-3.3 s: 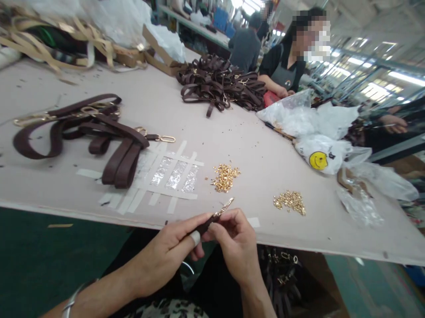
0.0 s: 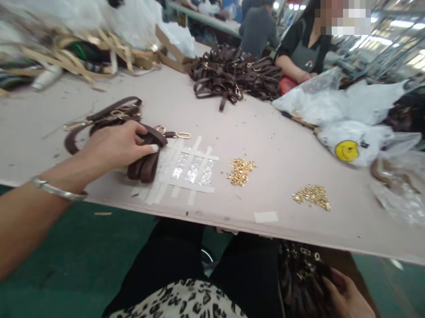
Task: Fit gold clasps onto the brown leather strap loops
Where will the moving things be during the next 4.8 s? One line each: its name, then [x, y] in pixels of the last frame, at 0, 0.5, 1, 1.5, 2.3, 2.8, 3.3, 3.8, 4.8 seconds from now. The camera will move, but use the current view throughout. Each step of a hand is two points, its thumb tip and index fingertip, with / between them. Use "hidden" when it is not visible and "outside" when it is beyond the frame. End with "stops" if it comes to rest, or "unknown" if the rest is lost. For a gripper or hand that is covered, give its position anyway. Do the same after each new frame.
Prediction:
brown leather strap loop with gold clasp: [136, 165] [133, 165] [120, 161] [161, 200] [211, 211] [221, 219] [221, 212] [222, 208] [223, 212]
left hand: [157, 144]/[147, 136] [131, 167]/[129, 159] [113, 165]/[121, 159] [160, 201]/[172, 195] [209, 215]/[224, 199] [216, 226]/[233, 210] [220, 212]/[229, 206] [225, 219]/[229, 209] [217, 222]/[229, 214]
right hand: [332, 274]/[336, 276] [281, 216]/[279, 209] [234, 191]/[233, 184] [238, 189]/[237, 190] [219, 212]/[220, 210] [229, 216]/[237, 216] [299, 197]/[298, 193] [277, 202]/[280, 197] [230, 213]/[243, 205]

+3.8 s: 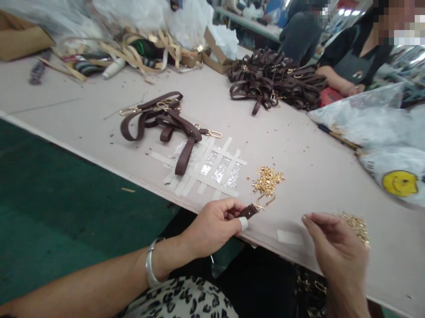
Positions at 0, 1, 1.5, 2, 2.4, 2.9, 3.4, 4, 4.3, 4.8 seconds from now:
brown leather strap loop with gold clasp: [185, 156] [185, 156] [176, 151] [168, 145] [141, 174] [195, 210] [229, 207] [235, 212] [242, 222] [241, 219]
left hand: [249, 227]/[253, 217] [240, 227]/[254, 223] [203, 150]/[203, 146] [170, 150]/[172, 140] [150, 178]/[160, 170] [208, 205]/[218, 195] [234, 208]/[244, 201] [234, 218]/[250, 207] [239, 226]/[255, 216] [245, 221]/[251, 215]
right hand: [305, 221]/[309, 217] [255, 222]/[269, 217] unknown

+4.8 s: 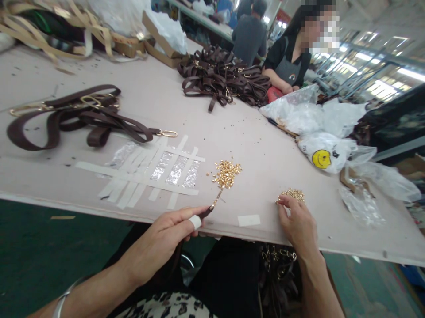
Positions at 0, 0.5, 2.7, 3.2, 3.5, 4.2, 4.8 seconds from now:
brown leather strap loop with gold clasp: [127, 127] [127, 127] [129, 134] [142, 203] [147, 204] [178, 205] [192, 218]
left hand: [201, 218]/[209, 211] [207, 224]/[210, 214] [120, 121]/[131, 122] [135, 190]/[159, 187] [155, 193]/[161, 172] [177, 209]/[193, 207] [182, 227]/[205, 207]
right hand: [281, 206]/[280, 198] [272, 201]/[273, 195] unknown

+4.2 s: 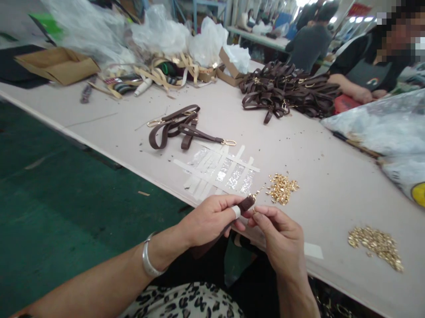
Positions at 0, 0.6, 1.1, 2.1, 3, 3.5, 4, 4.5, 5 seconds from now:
brown leather strap loop with gold clasp: [242, 207] [258, 223] [249, 227] [262, 222] [266, 232] hidden hidden hidden hidden
brown leather strap loop with gold clasp: [203, 136] [203, 136] [203, 136] [203, 136] [203, 136] [212, 141] [224, 130] [223, 191] [233, 206]
left hand: [243, 211]/[255, 212] [246, 228]/[266, 216] [256, 221]/[260, 214] [265, 236]/[268, 229] [259, 244]/[272, 239] [205, 137]/[211, 132] [216, 131]/[225, 129] [239, 179]/[244, 184] [251, 205]/[252, 199]
right hand: [255, 214]/[252, 213] [260, 222]/[267, 225] [361, 250]/[362, 245] [281, 240]/[286, 233] [272, 235]/[283, 224] unknown

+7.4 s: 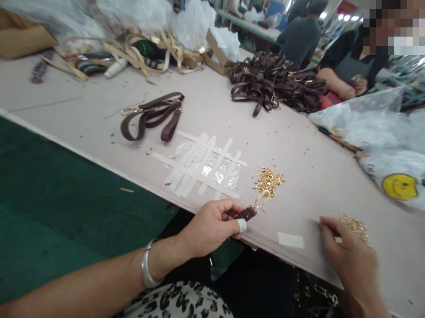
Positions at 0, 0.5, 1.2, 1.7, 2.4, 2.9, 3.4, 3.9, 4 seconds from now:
brown leather strap loop with gold clasp: [165, 99] [165, 99] [165, 99] [165, 99] [208, 131] [212, 153] [217, 151] [252, 149] [264, 178]
brown leather strap loop with gold clasp: [133, 125] [133, 125] [133, 125] [133, 125] [143, 137] [140, 132] [150, 136] [158, 140] [158, 140]
brown leather strap loop with gold clasp: [156, 117] [156, 117] [156, 117] hidden hidden [182, 154] [191, 157] stops
left hand: [250, 227]/[251, 219] [246, 224]/[252, 219] [238, 228]/[253, 224] [190, 119]/[186, 100] [200, 140]/[203, 130] [187, 136]/[200, 133] [193, 140]/[200, 144] [206, 128]/[219, 128] [213, 153]/[227, 149]
right hand: [322, 227]/[320, 220] [254, 224]/[257, 217] [255, 223]/[268, 217] unknown

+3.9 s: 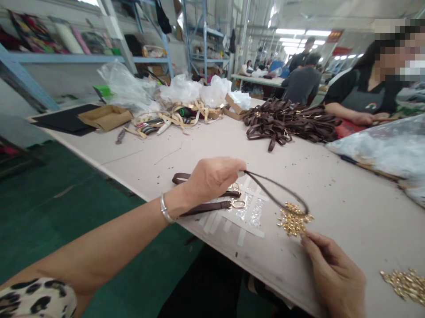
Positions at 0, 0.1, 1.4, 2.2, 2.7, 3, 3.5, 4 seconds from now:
brown leather strap loop with gold clasp: [274, 190] [289, 216] [276, 262] [283, 259] [283, 259] [281, 259] [276, 261] [275, 263]
left hand: [233, 172]/[243, 170] [239, 192]/[251, 189] [265, 267]/[285, 260] [277, 262]/[285, 267] [288, 274]/[281, 265] [282, 268]/[284, 264] [278, 268]/[282, 270] [268, 271]/[283, 271]
right hand: [304, 238]/[306, 233] [303, 243]/[303, 240] [281, 264]/[286, 268] [394, 281]/[384, 270] [392, 276]/[384, 270] [390, 276]/[381, 268] [298, 290]/[298, 285] [290, 283]/[287, 280]

